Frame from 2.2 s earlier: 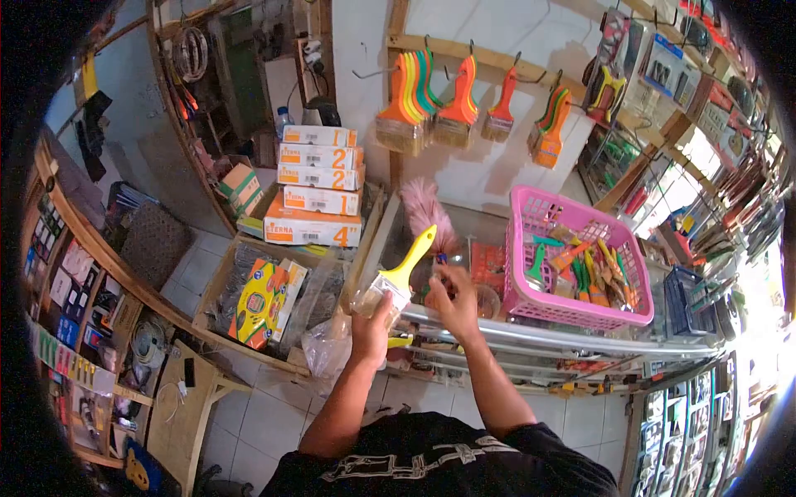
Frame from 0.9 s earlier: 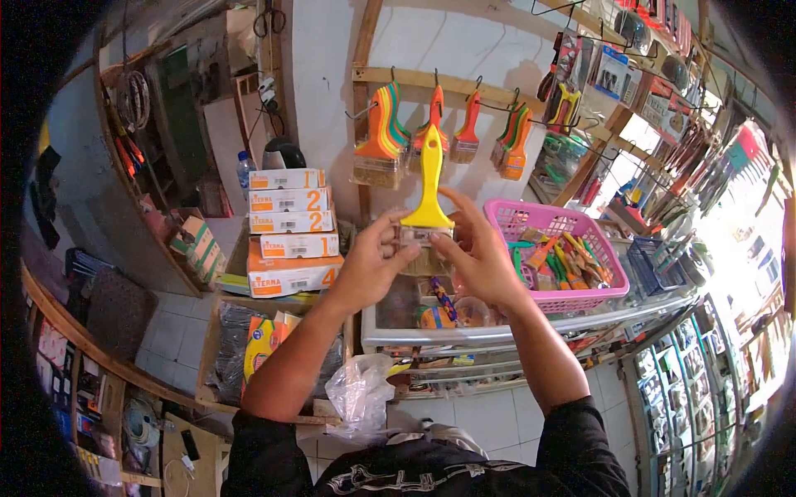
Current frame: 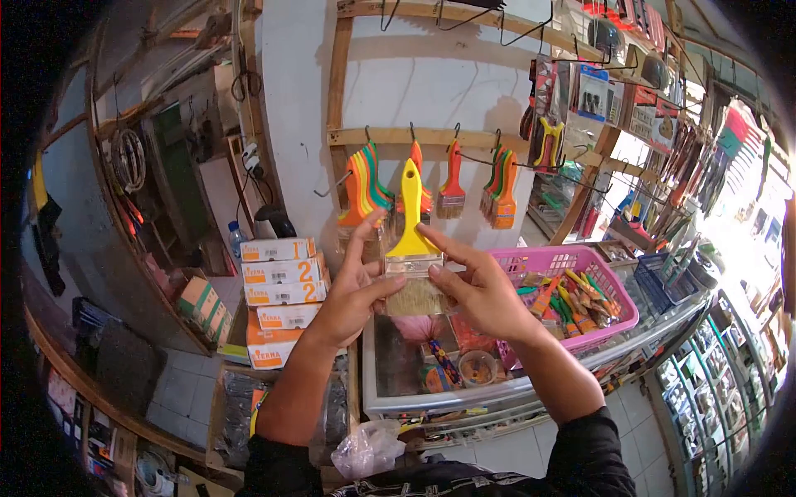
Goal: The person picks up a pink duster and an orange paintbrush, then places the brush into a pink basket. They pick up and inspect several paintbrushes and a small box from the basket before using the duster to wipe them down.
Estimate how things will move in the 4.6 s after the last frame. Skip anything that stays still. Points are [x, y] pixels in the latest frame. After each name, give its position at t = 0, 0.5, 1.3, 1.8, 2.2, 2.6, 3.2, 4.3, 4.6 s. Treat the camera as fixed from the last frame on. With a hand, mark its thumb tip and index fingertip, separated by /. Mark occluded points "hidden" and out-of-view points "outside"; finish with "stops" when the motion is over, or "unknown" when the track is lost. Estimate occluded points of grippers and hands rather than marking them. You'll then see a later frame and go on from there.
yellow-handled paintbrush: [412, 241] [415, 230] [414, 203] stops
left hand: [404, 275]/[391, 223] [404, 271]/[405, 220] [409, 252]/[403, 203] [443, 294]/[436, 248] [498, 323]/[504, 297] [531, 303]/[536, 285] [523, 317]/[533, 290] [522, 314]/[517, 312] [527, 311]/[523, 300]
right hand: [432, 271]/[422, 228] [424, 294]/[425, 226] [428, 263]/[422, 201] [462, 314]/[454, 254] [527, 335]/[526, 290] [575, 329]/[570, 295] [574, 292]/[562, 271] [534, 327]/[516, 320] [538, 319]/[524, 318]

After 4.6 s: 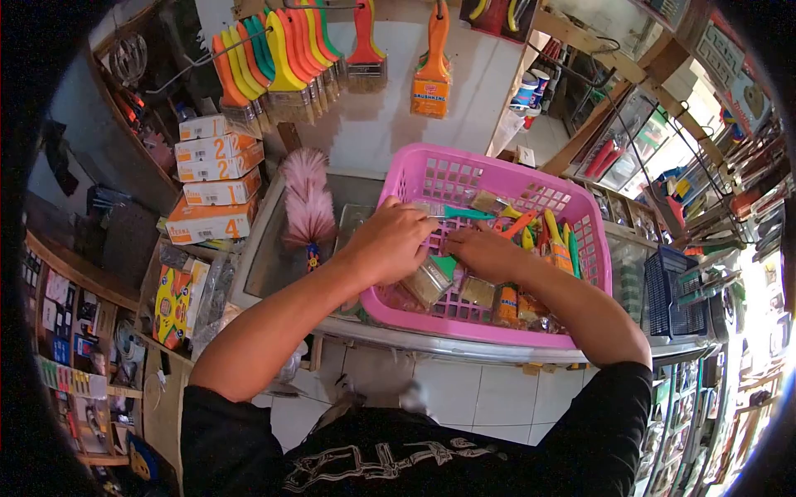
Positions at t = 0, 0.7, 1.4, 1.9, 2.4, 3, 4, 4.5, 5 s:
green-handled paintbrush: [439, 268] [475, 197] [484, 197] [314, 258] [257, 317] [262, 351] [294, 344] [247, 313] [259, 266]
left hand: [425, 250]/[430, 231] [439, 238]/[434, 164] [426, 223]/[411, 168] [307, 258]/[329, 212] [236, 275]/[258, 250] [238, 294]/[245, 276] [284, 329]/[266, 305] [238, 298]/[217, 297] [259, 278]/[260, 258]
right hand: [465, 263]/[448, 253] [495, 206]/[491, 197] [502, 227]/[488, 214] [355, 317]/[332, 257] [281, 342]/[283, 315] [272, 298]/[267, 275] [315, 293]/[309, 290] [262, 309]/[274, 300] [266, 282]/[268, 266]

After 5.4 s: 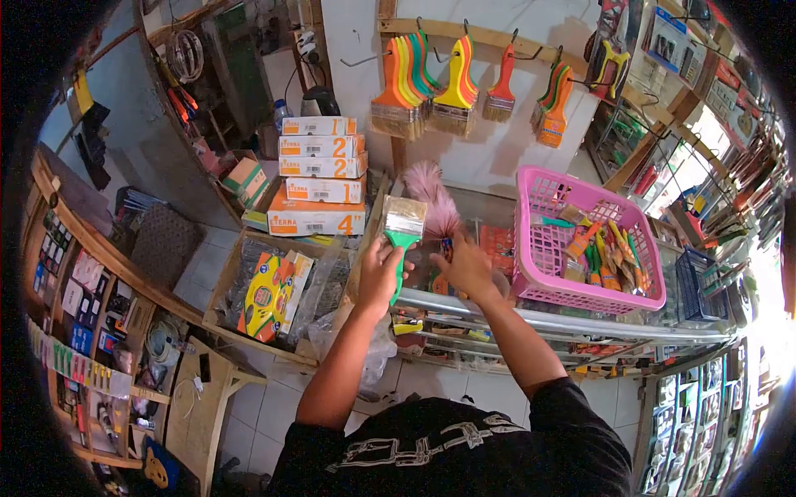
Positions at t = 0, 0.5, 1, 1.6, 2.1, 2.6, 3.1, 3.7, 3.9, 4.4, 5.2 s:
green-handled paintbrush: [400, 241] [391, 256] [398, 251] [437, 248] [437, 276] [456, 240] [441, 244] [432, 224] [416, 245] [440, 223] [442, 236]
pink feather duster: [434, 206] [438, 200] [430, 229] [484, 214] [455, 231] [451, 246] [480, 203] [424, 255] [452, 224] [435, 260] [477, 207]
left hand: [401, 248]/[402, 235] [391, 262]/[393, 254] [402, 261]/[401, 242] [430, 266]/[434, 244] [428, 263]/[440, 247] [446, 262]/[453, 249] [433, 259]/[444, 245] [407, 260]/[415, 246] [416, 257]/[410, 232] [438, 265]/[434, 253] [446, 262]/[441, 238]
right hand: [437, 256]/[457, 232] [446, 253]/[455, 240] [477, 305]/[482, 278] [530, 309]/[535, 287] [512, 315]/[515, 295] [518, 316]/[524, 290] [515, 298]/[520, 277] [504, 306]/[509, 283] [507, 303]/[510, 282] [513, 312]/[517, 286] [512, 305]/[517, 282]

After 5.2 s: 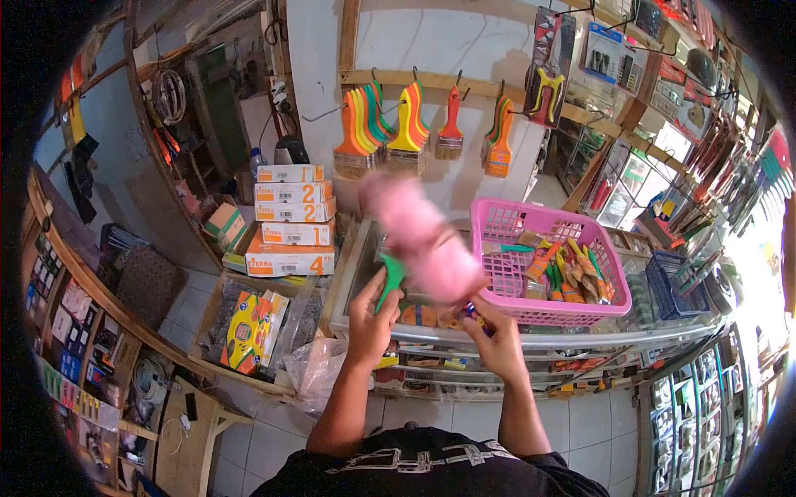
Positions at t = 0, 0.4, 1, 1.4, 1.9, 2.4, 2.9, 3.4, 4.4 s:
green-handled paintbrush: [393, 267] [398, 273] [433, 287] [449, 318] [446, 277] [404, 247] [415, 262] [402, 250] [369, 261]
pink feather duster: [427, 240] [428, 239] [488, 182] [429, 238] [478, 202] [403, 292] [393, 311] [394, 291] [351, 315]
left hand: [397, 290]/[394, 269] [397, 298]/[396, 284] [416, 310]/[418, 294] [431, 303]/[416, 277] [448, 307]/[452, 292] [398, 299]/[401, 282] [410, 321]/[407, 301] [391, 301]/[397, 284] [329, 300]/[364, 277]
right hand: [466, 325]/[469, 304] [464, 321]/[469, 299] [508, 271]/[513, 258] [479, 328]/[488, 285] [460, 301]/[475, 275] [481, 317]/[482, 299] [476, 332]/[472, 318] [474, 324]/[473, 308] [441, 328]/[434, 317]

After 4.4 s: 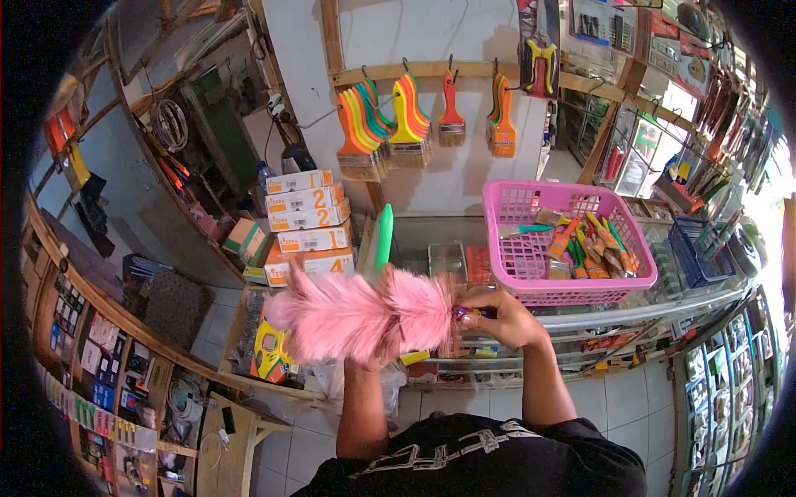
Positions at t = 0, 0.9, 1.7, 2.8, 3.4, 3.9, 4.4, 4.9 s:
green-handled paintbrush: [382, 258] [385, 250] [383, 260] [370, 300] [329, 276] [329, 286] [329, 296] [340, 285]
pink feather duster: [369, 314] [371, 292] [326, 295] [413, 179] [317, 330] [327, 326] [332, 328] [354, 316]
left hand: [346, 302]/[379, 275] [372, 301]/[365, 290] [364, 324]/[359, 300] [352, 321]/[352, 304] [314, 332]/[309, 318] [318, 331]/[316, 319] [319, 335]/[316, 323] [325, 324]/[325, 312]
right hand: [461, 319]/[454, 308] [464, 316]/[462, 304] [428, 314]/[427, 303] [374, 274]/[369, 274] [406, 316]/[401, 304] [413, 320]/[409, 311] [417, 324]/[413, 318] [433, 318]/[429, 311]

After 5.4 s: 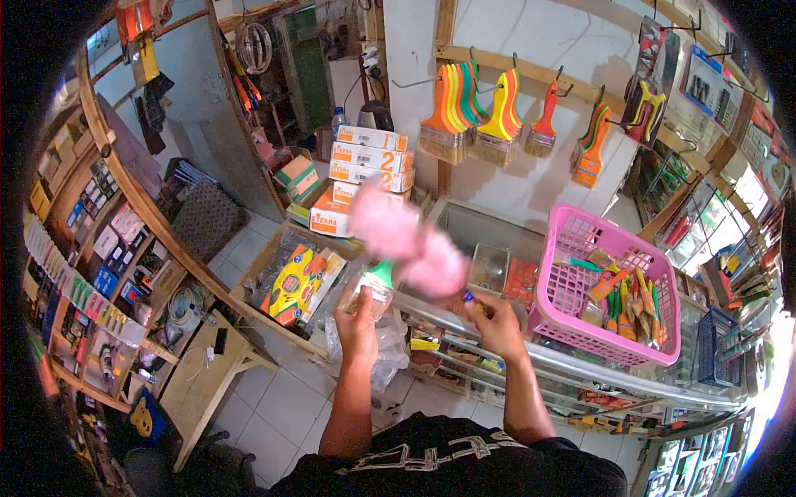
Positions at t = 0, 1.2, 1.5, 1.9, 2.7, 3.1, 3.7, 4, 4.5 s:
green-handled paintbrush: [378, 276] [409, 275] [416, 263] [459, 235] [471, 134] [469, 135] [471, 146] [478, 136] [497, 122]
pink feather duster: [412, 244] [437, 221] stops
left hand: [365, 288]/[369, 278] [387, 281]/[392, 276] [393, 271]/[402, 260] [433, 259]/[442, 228] [454, 170]/[459, 135] [452, 165]/[456, 137] [460, 174]/[462, 112] [467, 162]/[470, 100] [479, 152]/[488, 102]
right hand: [464, 307]/[463, 300] [450, 289]/[463, 269] [408, 291]/[418, 269] [457, 264]/[473, 237] [486, 161]/[485, 120] [480, 154]/[480, 117] [480, 174]/[486, 124] [493, 171]/[489, 112] [508, 151]/[504, 103]

